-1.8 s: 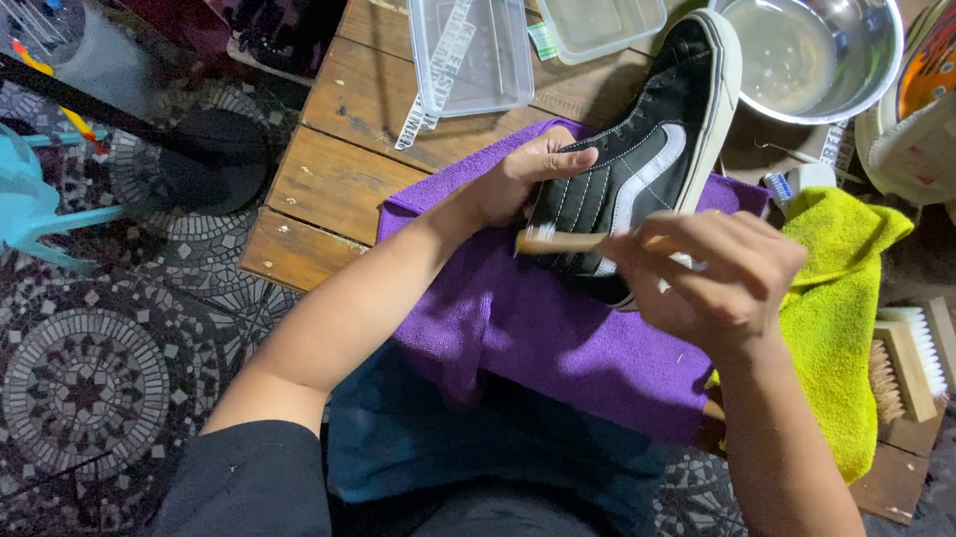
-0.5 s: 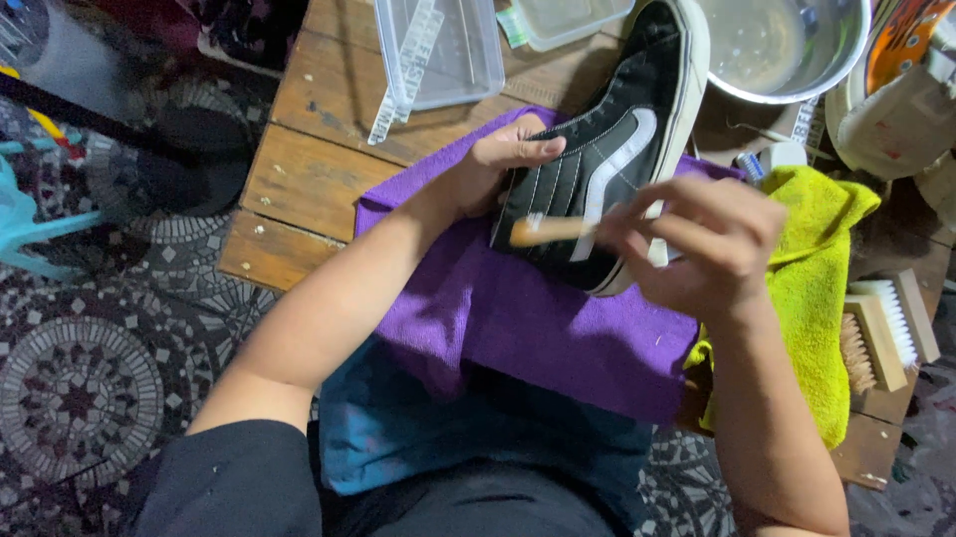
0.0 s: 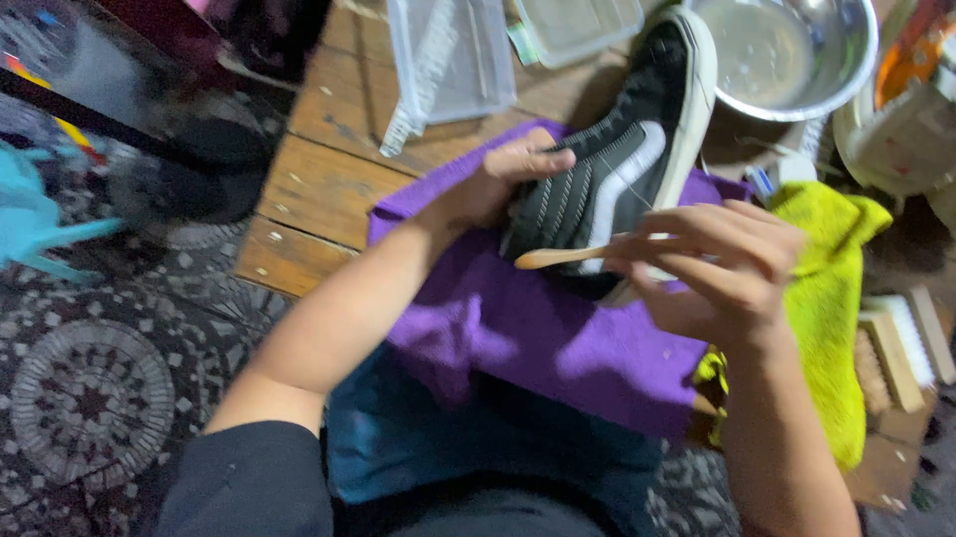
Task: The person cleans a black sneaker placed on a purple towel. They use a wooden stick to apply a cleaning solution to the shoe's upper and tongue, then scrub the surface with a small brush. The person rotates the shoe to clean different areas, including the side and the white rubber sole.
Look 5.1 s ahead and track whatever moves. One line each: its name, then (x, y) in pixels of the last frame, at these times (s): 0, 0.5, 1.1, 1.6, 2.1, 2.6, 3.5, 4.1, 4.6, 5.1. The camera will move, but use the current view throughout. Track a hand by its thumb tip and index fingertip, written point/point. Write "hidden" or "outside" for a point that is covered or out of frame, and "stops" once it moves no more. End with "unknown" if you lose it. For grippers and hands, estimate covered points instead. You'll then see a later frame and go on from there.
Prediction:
black high-top sneaker: (615, 161) (615, 168) (616, 171) (620, 172) (625, 183) (654, 171) (626, 210) (635, 220) (633, 234) (622, 229)
wooden toothbrush: (600, 251) (617, 234) (633, 208) (600, 268) (816, 94) (791, 94) (789, 95) (804, 99) (819, 110) (829, 111)
left hand: (571, 161)/(548, 201) (574, 161)/(546, 196) (576, 158)/(536, 173) (579, 177)/(591, 191) (591, 281)/(599, 203) (623, 290)/(621, 264) (583, 310)/(583, 280) (581, 227)/(597, 239) (600, 148)/(638, 154) (618, 129)/(582, 116)
right hand: (609, 243)/(617, 258) (613, 225)/(643, 241) (629, 205)/(659, 208) (598, 252)/(627, 272) (830, 121)/(827, 97) (812, 114)/(794, 114) (815, 124)/(792, 124) (825, 126)/(809, 123) (838, 137)/(828, 125) (851, 132)/(840, 127)

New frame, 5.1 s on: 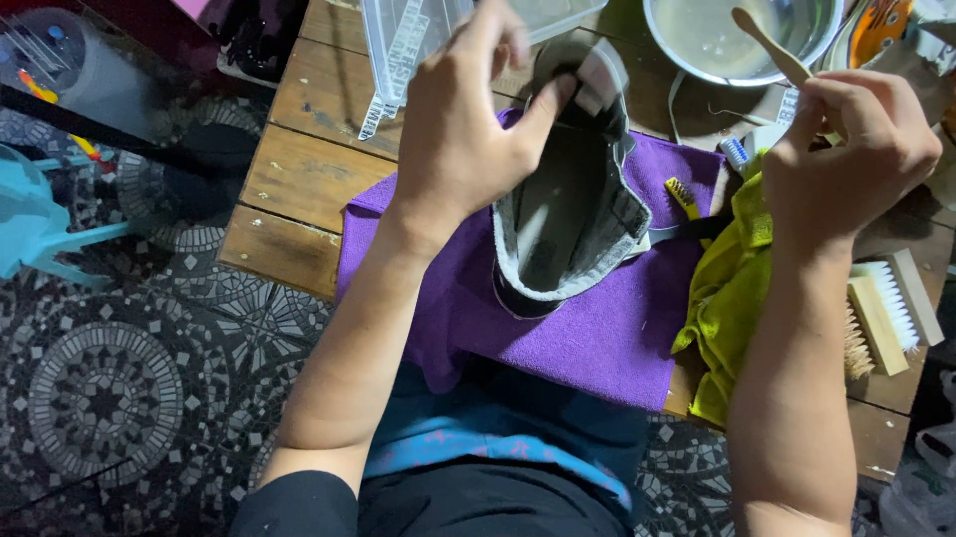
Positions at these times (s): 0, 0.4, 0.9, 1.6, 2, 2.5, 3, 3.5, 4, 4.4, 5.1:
black high-top sneaker: (571, 186) (579, 175) (572, 175) (573, 156) (566, 151) (571, 161) (581, 162) (599, 149) (590, 158) (582, 147) (583, 140)
wooden toothbrush: (792, 67) (767, 89) (765, 92) (785, 92) (784, 96) (799, 96) (770, 95) (770, 85) (811, 41) (699, 124) (692, 93)
left hand: (562, 85)/(520, 71) (552, 37)/(574, 1) (565, 172)/(586, 111) (567, 137)/(590, 111) (558, 121)/(586, 123) (584, 147)/(601, 160) (588, 170)/(633, 99) (586, 146)/(640, 33) (585, 169)/(649, 40) (572, 161)/(643, 38) (569, 173)/(641, 49)
right hand: (815, 87)/(804, 83) (805, 102)/(784, 101) (799, 96)/(781, 100) (833, 136)/(810, 95) (826, 135)/(809, 96) (826, 83)/(825, 105) (783, 74)/(812, 116) (793, 75)/(812, 115) (837, 14)/(845, 69) (694, 117)/(738, 103) (644, 96)/(730, 88)

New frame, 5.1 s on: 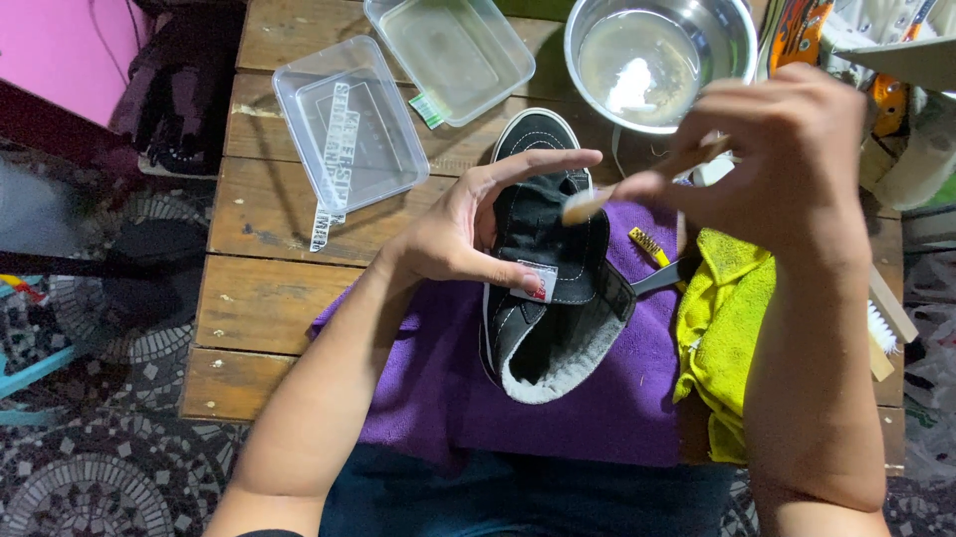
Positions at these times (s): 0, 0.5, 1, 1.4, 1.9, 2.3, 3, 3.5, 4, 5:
wooden toothbrush: (642, 180) (632, 245) (645, 174) (633, 249) (643, 199) (626, 197) (645, 172) (653, 176) (643, 214) (629, 229)
right hand: (596, 189)/(678, 170) (606, 279)/(663, 231) (599, 189)/(697, 169) (624, 273)/(666, 231) (614, 212)/(682, 181) (604, 210)/(664, 189) (626, 173)/(696, 163) (636, 181)/(680, 178) (636, 228)/(686, 201) (613, 254)/(662, 223)

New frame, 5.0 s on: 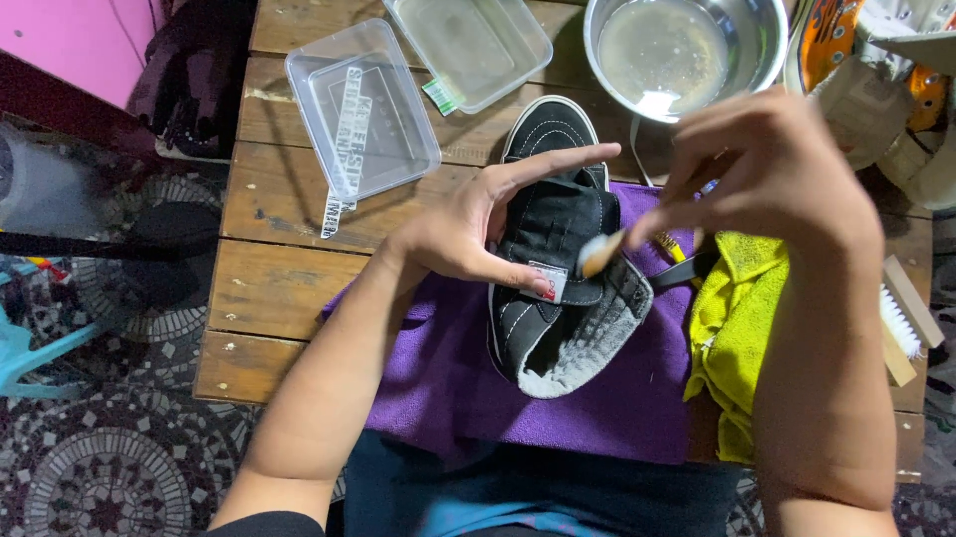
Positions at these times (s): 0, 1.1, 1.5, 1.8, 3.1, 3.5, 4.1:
wooden toothbrush: (645, 224) (704, 156) (686, 176) (708, 127) (584, 220) (587, 210) (620, 159)
left hand: (551, 300)/(603, 149) (554, 295)/(598, 147) (554, 297)/(600, 146) (554, 302)/(592, 137) (551, 309)/(580, 125) (556, 308)/(576, 118) (563, 303)/(534, 72)
right hand: (627, 249)/(680, 219) (664, 175)/(750, 142) (660, 195)/(720, 161) (669, 126)/(759, 119) (559, 222)/(618, 205) (564, 207)/(626, 189) (581, 166)/(662, 149)

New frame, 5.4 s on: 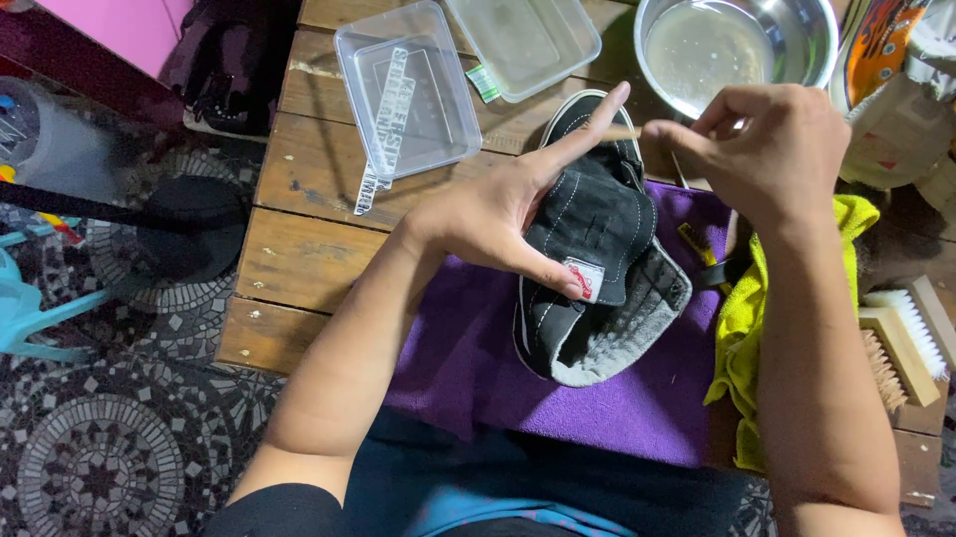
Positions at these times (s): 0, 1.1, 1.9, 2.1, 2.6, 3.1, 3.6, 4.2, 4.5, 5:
wooden toothbrush: (657, 133) (674, 150) (678, 140) (699, 115) (687, 112) (642, 137) (642, 134) (678, 150) (686, 154) (695, 151)
left hand: (585, 301)/(632, 106) (574, 302)/(628, 251) (569, 307)/(624, 256) stops
right hand: (648, 124)/(700, 129) (663, 148)/(702, 155) (659, 137)/(711, 136) (680, 105)/(729, 112) (678, 105)/(716, 114) (644, 139)/(663, 135) (640, 131)/(676, 136) (679, 152)/(717, 159) (687, 167)/(739, 164) (701, 154)/(747, 159)

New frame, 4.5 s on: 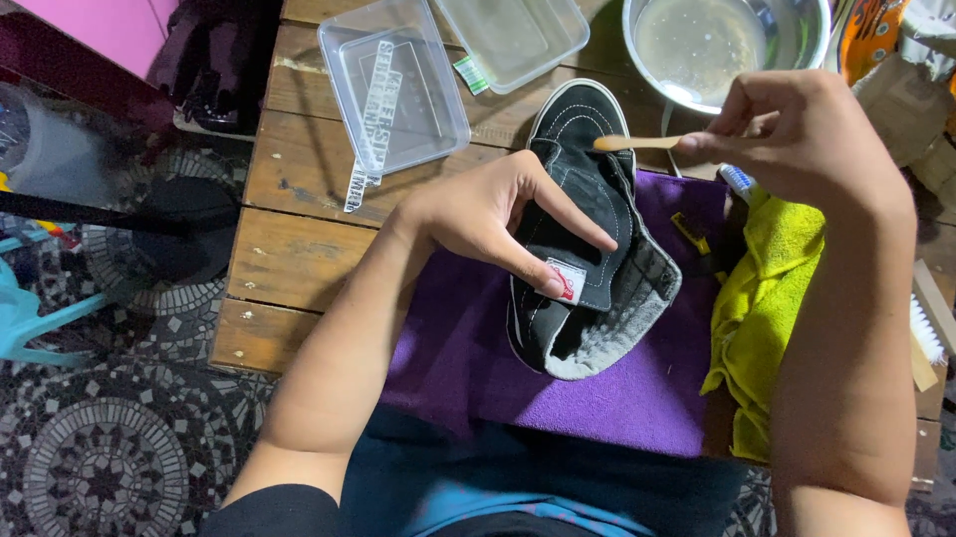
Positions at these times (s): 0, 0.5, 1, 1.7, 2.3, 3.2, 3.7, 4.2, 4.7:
wooden toothbrush: (678, 143) (687, 140) (700, 125) (705, 125) (690, 138) (700, 145) (691, 164) stops
right hand: (679, 156)/(731, 151) (693, 142)/(739, 147) (692, 117)/(750, 116) (697, 121)/(757, 118) (684, 135)/(738, 137) (695, 144)/(758, 154) (719, 174)/(739, 175) (721, 172)/(733, 172) (716, 166)/(736, 175)

